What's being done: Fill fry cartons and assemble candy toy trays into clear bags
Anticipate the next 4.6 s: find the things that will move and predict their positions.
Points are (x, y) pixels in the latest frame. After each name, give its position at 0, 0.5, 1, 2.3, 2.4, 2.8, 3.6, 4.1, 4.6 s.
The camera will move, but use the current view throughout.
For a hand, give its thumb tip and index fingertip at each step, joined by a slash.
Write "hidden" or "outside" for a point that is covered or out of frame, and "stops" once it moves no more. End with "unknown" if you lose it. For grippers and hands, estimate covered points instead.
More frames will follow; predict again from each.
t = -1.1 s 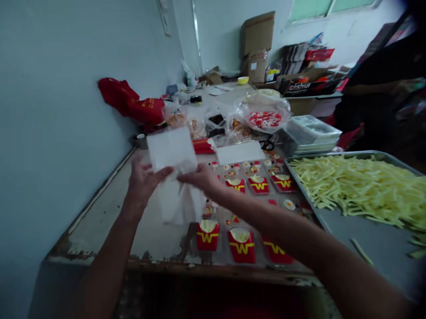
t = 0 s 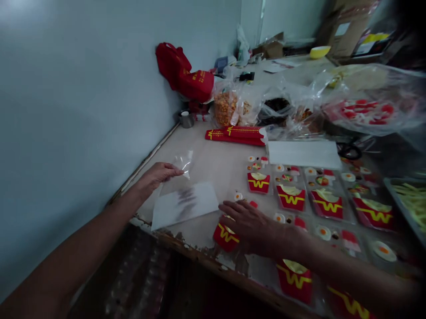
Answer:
candy tray with red fry carton: (230, 227) (231, 229) (211, 221) (263, 189) (262, 192) (259, 208) (226, 215) (225, 210) (209, 203)
clear plastic bag: (181, 177) (183, 189) (188, 194) (211, 209) (210, 209) (210, 215) (208, 216) (218, 211) (209, 203)
left hand: (186, 172)/(179, 174) (194, 178)/(188, 173) (199, 175)/(196, 180) (234, 196)/(233, 186) (234, 193)/(232, 182) (234, 200)/(234, 197) (204, 210)/(207, 206) (214, 209)/(216, 213) (218, 205)/(220, 207)
right hand: (239, 244)/(221, 224) (237, 243)/(217, 214) (217, 230)/(204, 210) (266, 201)/(267, 167) (266, 205)/(263, 171) (264, 222)/(249, 189) (233, 245)/(242, 213) (234, 239)/(244, 208) (232, 211)/(230, 213)

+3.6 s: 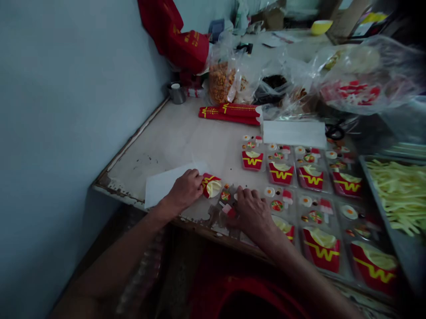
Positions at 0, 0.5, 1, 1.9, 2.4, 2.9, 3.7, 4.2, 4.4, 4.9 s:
candy tray with red fry carton: (220, 191) (220, 186) (204, 179) (190, 137) stops
candy tray with red fry carton: (252, 153) (252, 153) (252, 153) (256, 147) (238, 170) (238, 155) (235, 170) (222, 184) (210, 190) (214, 193)
clear plastic bag: (203, 192) (213, 186) (204, 179) (190, 137) stops
clear plastic bag: hidden hidden hidden hidden (179, 176) (185, 183) (187, 182) (184, 185) (188, 186) (199, 194)
left hand: (199, 185)/(203, 182) (211, 183)/(213, 187) (215, 179)/(217, 181) (195, 161)/(191, 161) (191, 161)/(190, 163) (200, 166)/(193, 166) (210, 164)/(205, 164) (206, 178)/(213, 177) (201, 170)/(207, 160) (194, 194)/(197, 185)
right hand: (227, 216)/(237, 187) (229, 209)/(240, 182) (229, 184)/(226, 187) (230, 152)/(231, 152) (237, 187)/(221, 171) (238, 171)/(227, 138) (233, 183)/(223, 155) (218, 197)/(211, 172) (202, 207)/(212, 174) (222, 212)/(229, 194)

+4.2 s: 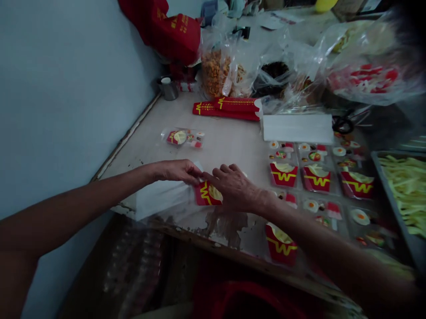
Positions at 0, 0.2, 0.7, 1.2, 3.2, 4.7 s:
candy tray with red fry carton: (218, 192) (206, 199) (210, 201) (215, 200) (212, 123) (212, 123)
candy tray with red fry carton: (283, 167) (283, 167) (283, 167) (283, 167) hidden (250, 166)
clear plastic bag: (176, 197) (182, 193) (195, 199) (207, 197) (212, 123) (212, 123)
clear plastic bag: hidden hidden hidden hidden (181, 187) (199, 198)
left hand: (201, 187)/(209, 185) (196, 177)/(202, 165) (189, 203)/(193, 192) (207, 201)/(207, 204) (199, 169)/(197, 170) (222, 188)/(213, 181)
right hand: (216, 206)/(206, 178) (198, 217)/(208, 180) (220, 221)/(227, 202) (218, 225)/(228, 200) unknown

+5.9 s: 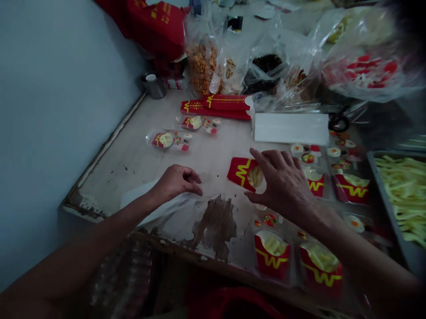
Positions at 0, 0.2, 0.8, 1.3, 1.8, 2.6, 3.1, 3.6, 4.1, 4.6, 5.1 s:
candy tray with red fry carton: (254, 176) (252, 182) (244, 188) (234, 171) (227, 184) (191, 201) (193, 201) (193, 205) (179, 208) (175, 197) (176, 127)
clear plastic bag: (178, 207) (179, 207) (180, 210) (177, 201) (176, 206) (167, 206) (179, 202) (185, 206) (178, 208) (175, 197) (176, 127)
left hand: (204, 194)/(200, 184) (207, 198)/(202, 187) (202, 207)/(200, 194) (206, 187)/(206, 175) (200, 185)/(199, 181) (172, 205)/(171, 188) (173, 199)/(174, 198) (178, 193)/(178, 196) (180, 216)/(183, 218) (185, 208)/(188, 210) (167, 178)/(162, 172)
right hand: (248, 188)/(250, 150) (249, 192)/(246, 156) (237, 198)/(241, 165) (231, 187)/(231, 151) (228, 197)/(211, 166) (199, 225)/(202, 189) (205, 223)/(209, 201) (208, 228)/(209, 202) (195, 229)/(198, 196) (196, 212)/(199, 219) (193, 131)/(199, 136)

